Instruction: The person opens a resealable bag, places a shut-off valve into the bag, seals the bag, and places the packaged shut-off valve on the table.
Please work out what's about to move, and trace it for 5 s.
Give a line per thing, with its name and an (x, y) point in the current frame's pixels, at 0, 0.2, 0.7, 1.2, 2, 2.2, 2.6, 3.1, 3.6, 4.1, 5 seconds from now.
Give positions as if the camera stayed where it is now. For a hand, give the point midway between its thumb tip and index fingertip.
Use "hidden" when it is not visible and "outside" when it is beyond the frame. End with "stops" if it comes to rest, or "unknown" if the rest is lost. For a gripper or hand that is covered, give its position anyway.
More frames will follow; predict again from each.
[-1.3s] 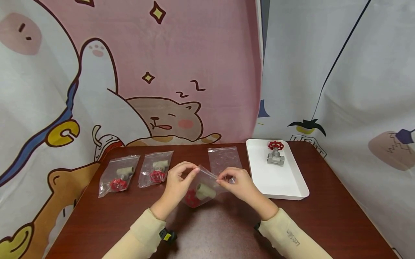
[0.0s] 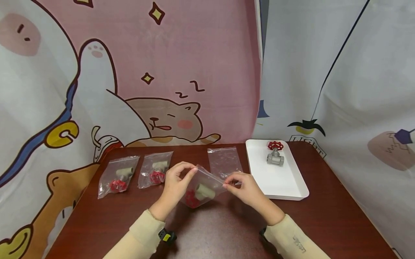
clear bag containing a valve: (201, 188) (201, 188) (200, 188) (201, 188) (204, 182) (204, 182) (206, 182) (200, 178) (196, 171) (194, 166) (195, 165)
left hand: (201, 169) (201, 169) (200, 169) (200, 169) (198, 178) (200, 179) (202, 178) (194, 171) (190, 164) (187, 159) (190, 157)
right hand: (230, 186) (229, 186) (232, 188) (232, 187) (233, 185) (234, 184) (241, 184) (278, 173) (308, 178) (311, 182) (311, 182)

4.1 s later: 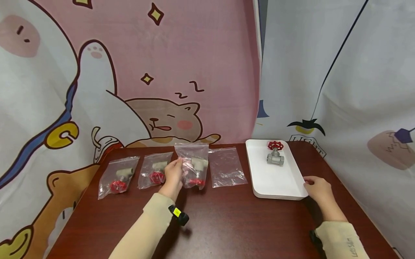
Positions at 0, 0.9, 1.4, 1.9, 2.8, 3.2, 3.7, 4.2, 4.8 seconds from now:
clear resealable bag: (226, 167) (226, 167) (226, 167) (226, 167) (226, 167) (226, 167) (226, 167) (230, 168) (229, 175)
left hand: (187, 159) (190, 157) (191, 162) (189, 159) (217, 158) (224, 168) (225, 174) (224, 168) (222, 169)

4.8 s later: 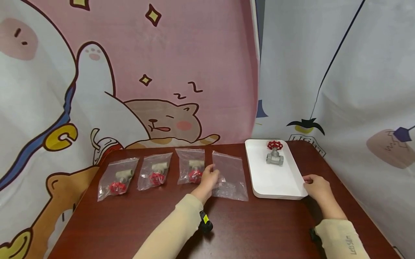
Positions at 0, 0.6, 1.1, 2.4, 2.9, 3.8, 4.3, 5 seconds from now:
clear resealable bag: (228, 176) (223, 179) (213, 179) (191, 186) (193, 188) (194, 191) stops
left hand: (222, 169) (219, 166) (211, 165) (190, 168) (194, 171) (194, 173) (194, 169) (206, 182)
right hand: (311, 182) (311, 182) (312, 183) (297, 171) (241, 170) (220, 175) (218, 179) (212, 185)

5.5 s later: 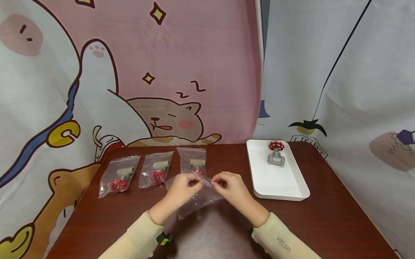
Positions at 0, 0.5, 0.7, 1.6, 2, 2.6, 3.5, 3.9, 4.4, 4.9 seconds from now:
left hand: (207, 185) (209, 184) (205, 174) (205, 171) (209, 172) (210, 174) (203, 172) stops
right hand: (217, 183) (222, 177) (221, 177) (221, 176) (213, 180) (210, 187) (238, 162) (259, 147) (288, 146) (289, 152)

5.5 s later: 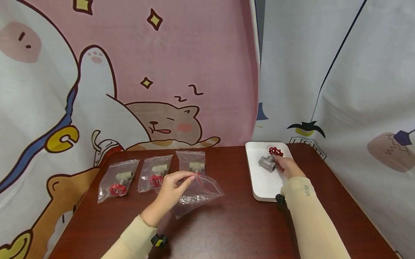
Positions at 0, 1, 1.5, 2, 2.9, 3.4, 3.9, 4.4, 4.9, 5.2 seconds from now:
metal shut-off valve with red handwheel: (270, 160) (271, 163) (274, 161) (266, 163) (246, 175) (234, 174) (228, 173) (223, 175) (220, 179) (220, 183)
left hand: (200, 178) (198, 178) (199, 178) (198, 177) (198, 171) (199, 168) (204, 168) stops
right hand: (280, 158) (277, 161) (277, 158) (270, 159) (252, 175) (241, 173) (235, 172) (229, 174) (226, 181) (225, 185)

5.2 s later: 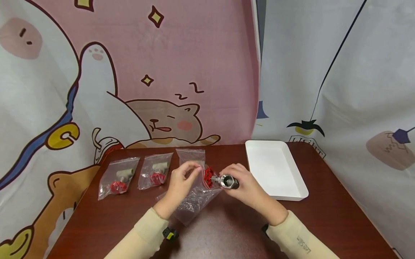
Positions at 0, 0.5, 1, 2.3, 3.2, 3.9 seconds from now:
clear resealable bag: (192, 197) (191, 194) (191, 192) (193, 191) (187, 185) (187, 185)
metal shut-off valve with red handwheel: (220, 180) (220, 183) (219, 180) (216, 177) (211, 175) (209, 180)
right hand: (225, 182) (225, 184) (224, 180) (221, 176) (215, 175) (211, 179)

